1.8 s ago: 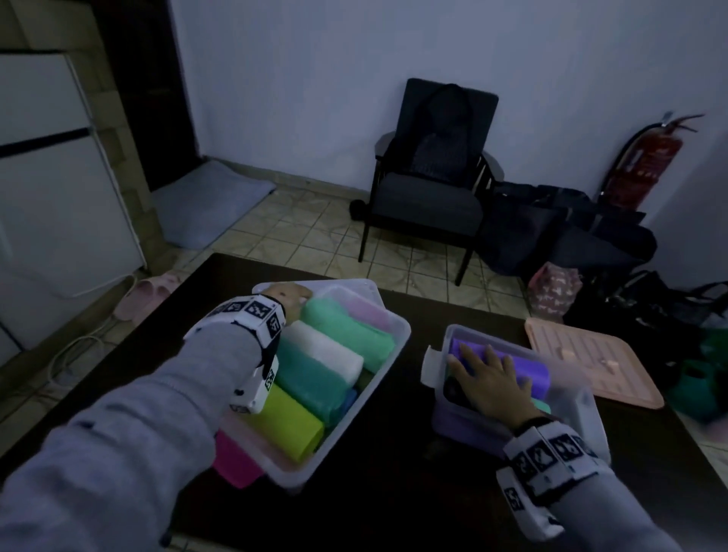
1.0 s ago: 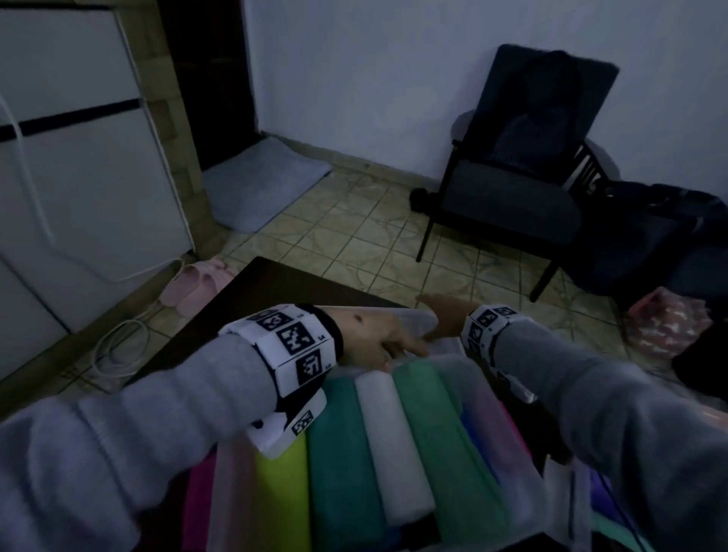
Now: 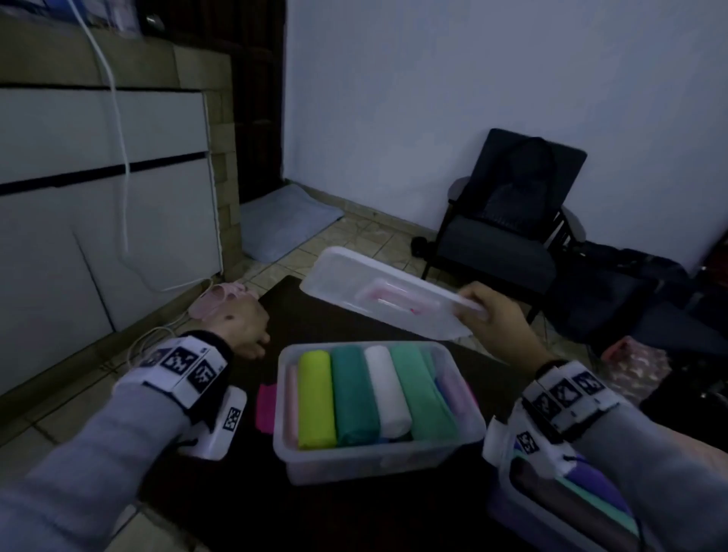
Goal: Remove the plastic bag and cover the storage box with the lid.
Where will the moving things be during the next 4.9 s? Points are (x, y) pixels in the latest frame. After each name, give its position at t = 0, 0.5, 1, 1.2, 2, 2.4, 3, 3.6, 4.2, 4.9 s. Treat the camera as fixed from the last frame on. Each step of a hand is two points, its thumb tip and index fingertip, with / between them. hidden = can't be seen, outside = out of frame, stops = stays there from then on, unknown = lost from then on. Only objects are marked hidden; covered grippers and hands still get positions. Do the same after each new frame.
clear lid with pink handle: (389, 296) (378, 384) (370, 382) (365, 380) (362, 378) (361, 378) (369, 378) stops
large clear box with pink latches: (373, 412) (373, 412) (370, 437) (356, 428) (351, 418) (352, 423) (357, 429) stops
left hand: (259, 320)/(264, 326) (285, 370)/(281, 397) (288, 385)/(284, 386) (284, 361)/(287, 353) (447, 392)/(437, 357) (437, 396)/(443, 367) (437, 398)/(442, 366) (298, 339)/(272, 331) (301, 342)/(300, 348) (317, 356)/(314, 332)
right hand: (456, 312)/(456, 310) (446, 441)/(435, 407) (463, 390)/(461, 403) (456, 418)/(454, 424) (462, 434)/(495, 432) (462, 438)/(454, 440) (442, 427)/(483, 400) (376, 364)/(395, 342) (360, 367)/(391, 341) (424, 354)/(430, 347)

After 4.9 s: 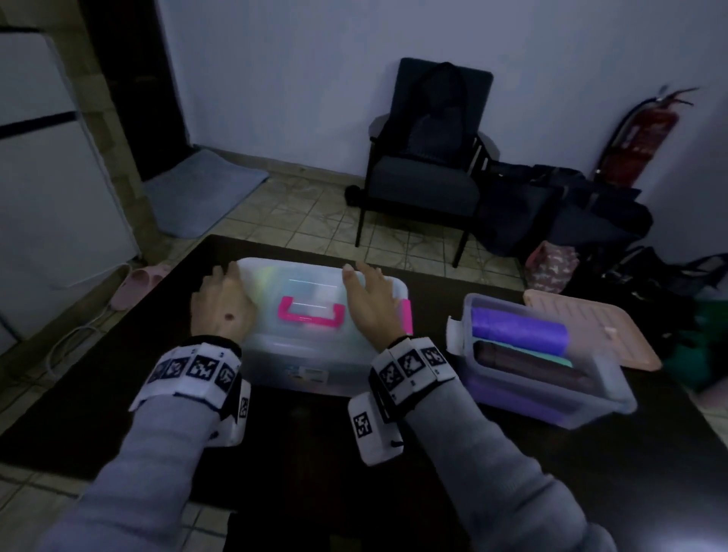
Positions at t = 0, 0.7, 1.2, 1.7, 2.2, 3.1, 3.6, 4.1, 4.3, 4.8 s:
peach lid with white handle: (596, 328) (598, 324) (588, 325) (623, 315) (596, 282) (528, 365) (516, 365) stops
small clear box with white latches: (539, 360) (539, 360) (539, 360) (539, 360) (539, 360) (503, 419) (508, 421) stops
left hand: (244, 291)/(238, 270) (585, 362)/(562, 326) (579, 357)/(558, 319) (579, 360)/(557, 321) (562, 383)/(536, 341) (454, 344)/(458, 355) (461, 350)/(416, 333) (461, 352)/(461, 339) (454, 346)/(446, 333) (461, 354)/(445, 317)
right hand: (351, 265)/(359, 262) (642, 354)/(665, 364) (621, 355)/(638, 368) (658, 341)/(674, 337) (627, 320)/(618, 302) (544, 368)/(534, 342) (584, 381)/(604, 409) (597, 381)/(609, 380) (594, 381)/(603, 380) (587, 387)/(606, 363)

